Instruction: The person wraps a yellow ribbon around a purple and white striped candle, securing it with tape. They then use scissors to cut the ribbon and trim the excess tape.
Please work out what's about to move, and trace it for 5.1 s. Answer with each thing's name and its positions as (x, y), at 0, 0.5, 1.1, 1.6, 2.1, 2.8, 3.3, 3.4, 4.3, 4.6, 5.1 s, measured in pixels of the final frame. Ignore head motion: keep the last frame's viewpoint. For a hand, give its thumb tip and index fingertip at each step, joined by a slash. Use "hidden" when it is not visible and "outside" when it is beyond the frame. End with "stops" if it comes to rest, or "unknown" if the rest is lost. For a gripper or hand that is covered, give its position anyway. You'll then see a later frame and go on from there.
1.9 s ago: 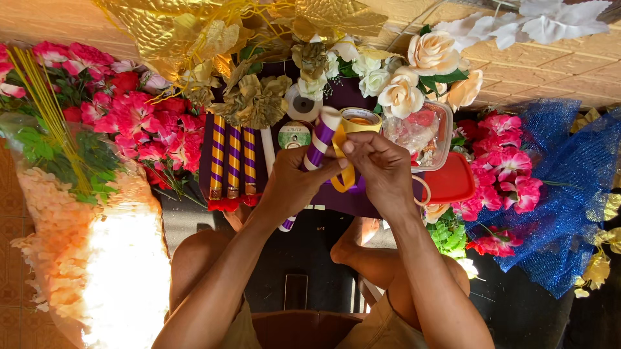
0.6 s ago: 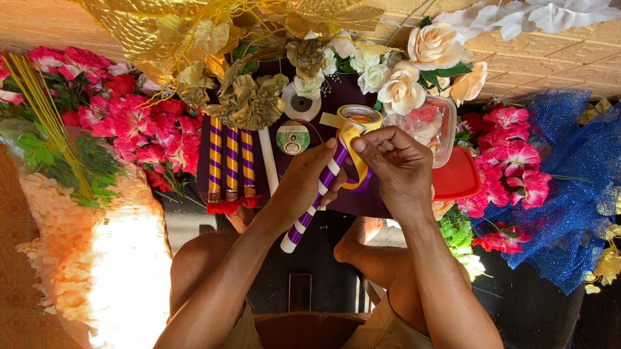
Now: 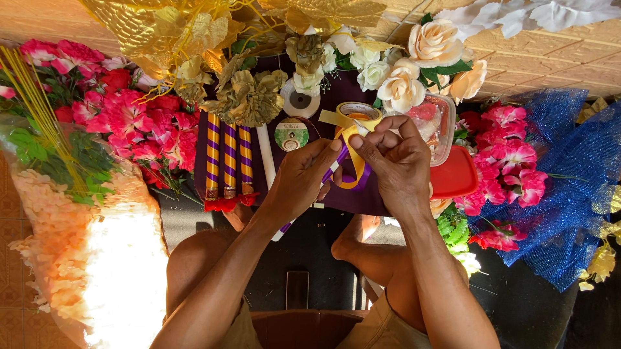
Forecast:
purple and white striped candle: (320, 183) (325, 182) (318, 197) (312, 187) (312, 190) (317, 178) (314, 176) (312, 176) (317, 172) stops
left hand: (339, 142)/(346, 164) (344, 149)/(350, 161) (351, 144)/(355, 172) (326, 132)/(343, 162) (328, 132)/(342, 166) (345, 148)/(344, 162) (344, 152)/(347, 153) (345, 152)/(349, 151) (351, 160)/(355, 151) (350, 160)/(352, 176) (349, 163)/(350, 162)
right hand: (354, 139)/(372, 129) (353, 140)/(358, 122) (349, 147)/(350, 125) (349, 150)/(347, 149) (342, 151)/(345, 155) (356, 147)/(355, 115) (356, 150)/(353, 125) (356, 149)/(354, 125) stops

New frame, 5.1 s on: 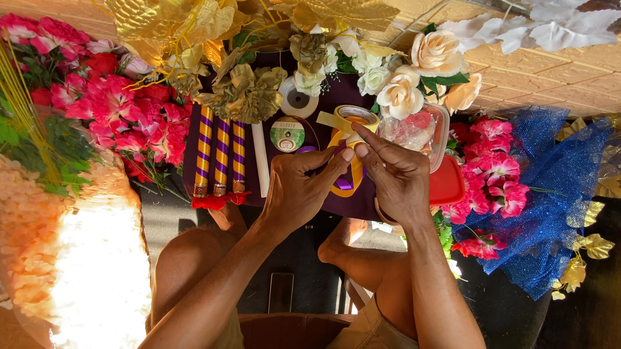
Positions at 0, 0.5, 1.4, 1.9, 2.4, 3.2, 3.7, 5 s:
purple and white striped candle: (316, 173) (316, 172) (317, 173) (319, 173) (319, 175) (318, 176) (318, 174) (296, 164)
yellow satin ribbon: (356, 168) (357, 167) (357, 168) (358, 169) (358, 169) (357, 170) (357, 168) (338, 166)
left hand: (352, 166)/(352, 165) (352, 159)/(348, 165) (349, 159)/(343, 178) (349, 158)/(344, 179) (350, 160)/(345, 178) (347, 157)/(345, 175) (345, 157)/(342, 177) (330, 144)/(320, 173)
right hand: (361, 150)/(360, 131) (361, 153)/(362, 135) (359, 152)/(359, 133) (359, 150)/(359, 130) (362, 153)/(363, 134) (364, 155)/(364, 137) (364, 154)/(365, 136) (373, 147)/(363, 146)

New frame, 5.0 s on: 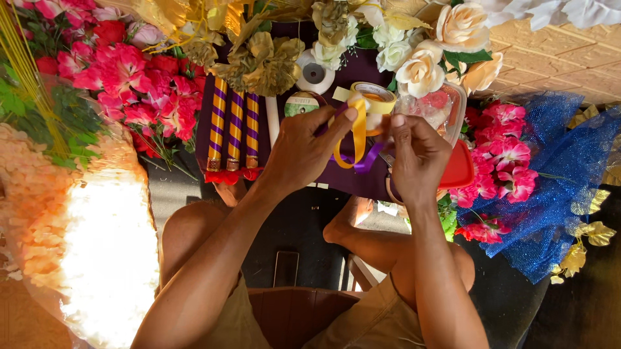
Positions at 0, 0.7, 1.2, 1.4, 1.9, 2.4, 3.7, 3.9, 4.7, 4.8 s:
small piece of masking tape: hidden (324, 183) hidden hidden hidden hidden (320, 183) (323, 182) (336, 181) (341, 175)
left hand: (353, 112)/(339, 143) (341, 106)/(340, 129) (343, 107)/(342, 128) (344, 107)/(342, 129) (346, 106)/(343, 131) (344, 106)/(341, 132) (350, 108)/(342, 135) (350, 107)/(342, 134) (348, 112)/(337, 142) (349, 113)/(338, 143)
right hand: (395, 118)/(384, 117) (310, 192)/(315, 190) (310, 183)/(311, 182) (310, 184)/(310, 183) (314, 190)/(319, 187) (316, 184)/(316, 182) (322, 185)/(316, 186) (324, 186)/(320, 185) (343, 186)/(342, 185) (347, 182)/(348, 177)

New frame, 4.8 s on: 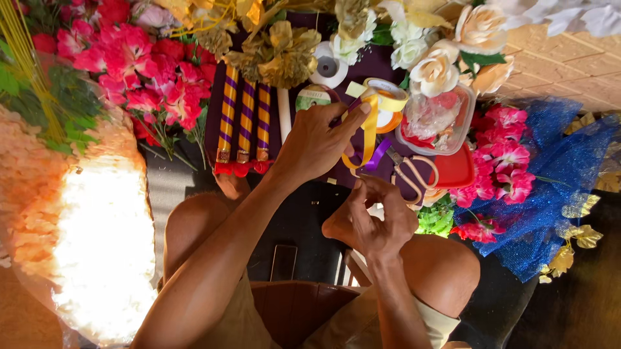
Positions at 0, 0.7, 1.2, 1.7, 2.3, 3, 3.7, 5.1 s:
purple and white striped candle: (324, 131) (322, 132) (322, 133) (321, 131) (324, 132) (322, 156) (322, 159) (269, 169)
yellow satin ribbon: (370, 133) (369, 129) (368, 130) (367, 127) (370, 129) (379, 150) (378, 158) (332, 160)
small piece of masking tape: (354, 174) (352, 155) (353, 153) (351, 151) (353, 153) (398, 116) (379, 126) (341, 151)
left hand: (369, 113)/(353, 142) (365, 116)/(360, 137) (364, 115)/(357, 138) (363, 111)/(357, 135) (365, 116)/(361, 134) (371, 131)/(355, 155) (370, 145)/(361, 158) (325, 150)/(313, 171)
right hand: (360, 181)/(362, 176) (357, 162)/(353, 159) (360, 161)/(357, 156) (353, 164)/(352, 158) (353, 158)/(358, 151) (401, 139)/(406, 114) (386, 145)/(394, 113) (343, 112)/(347, 113)

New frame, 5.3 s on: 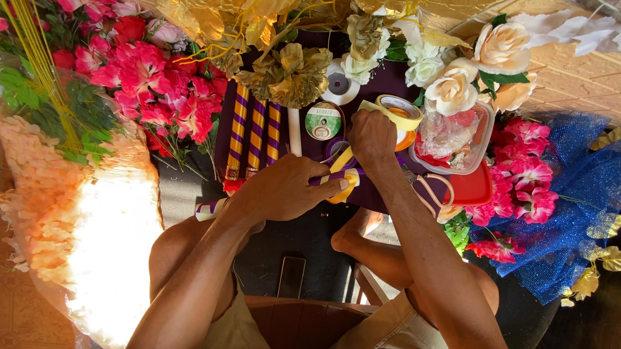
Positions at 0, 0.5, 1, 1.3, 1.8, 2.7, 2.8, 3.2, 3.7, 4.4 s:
purple and white striped candle: (278, 194) (305, 176) (320, 186) (320, 185) (321, 185) (313, 187) stops
yellow satin ribbon: (343, 179) (360, 161) (369, 161) (366, 160) (370, 162) (374, 183) stops
small piece of masking tape: (352, 176) hidden hidden hidden hidden (380, 163) (380, 164) (378, 163) (378, 163) hidden
left hand: (339, 173)/(325, 196) (352, 151)/(355, 169) (361, 144)/(339, 195) (357, 137)/(340, 191) (360, 145)/(349, 196) (366, 176)/(357, 187) stops
right hand: (354, 127)/(357, 128) (391, 131)/(392, 128) (380, 155)/(376, 152) (375, 163)/(371, 153) (374, 159)/(374, 143) (387, 168)/(385, 165) (388, 163)/(387, 159) (380, 167)/(379, 164) (381, 166)/(379, 160) (380, 167)/(374, 158)

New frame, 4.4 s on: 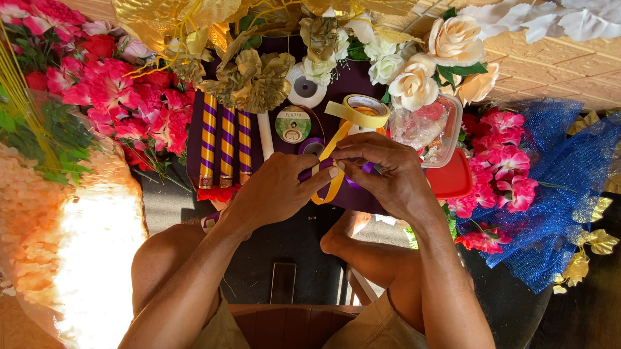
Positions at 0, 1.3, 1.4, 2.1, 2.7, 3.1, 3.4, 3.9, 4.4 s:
purple and white striped candle: (276, 190) (283, 188) (283, 188) (286, 189) stops
yellow satin ribbon: (336, 181) (342, 180) (342, 180) (345, 183) (346, 182) stops
left hand: (326, 171)/(319, 186) (337, 174)/(330, 171) (339, 177)/(331, 170) (340, 174)/(332, 171) (338, 173)/(333, 168) (337, 173)/(330, 167) (339, 177)/(331, 165) stops
right hand: (340, 163)/(333, 155) (344, 162)/(341, 127) (351, 153)/(340, 138) (347, 160)/(342, 165) (352, 165)/(345, 161) (347, 164)/(341, 159) (347, 163)/(340, 158) (349, 151)/(340, 156) (346, 159)/(343, 160)

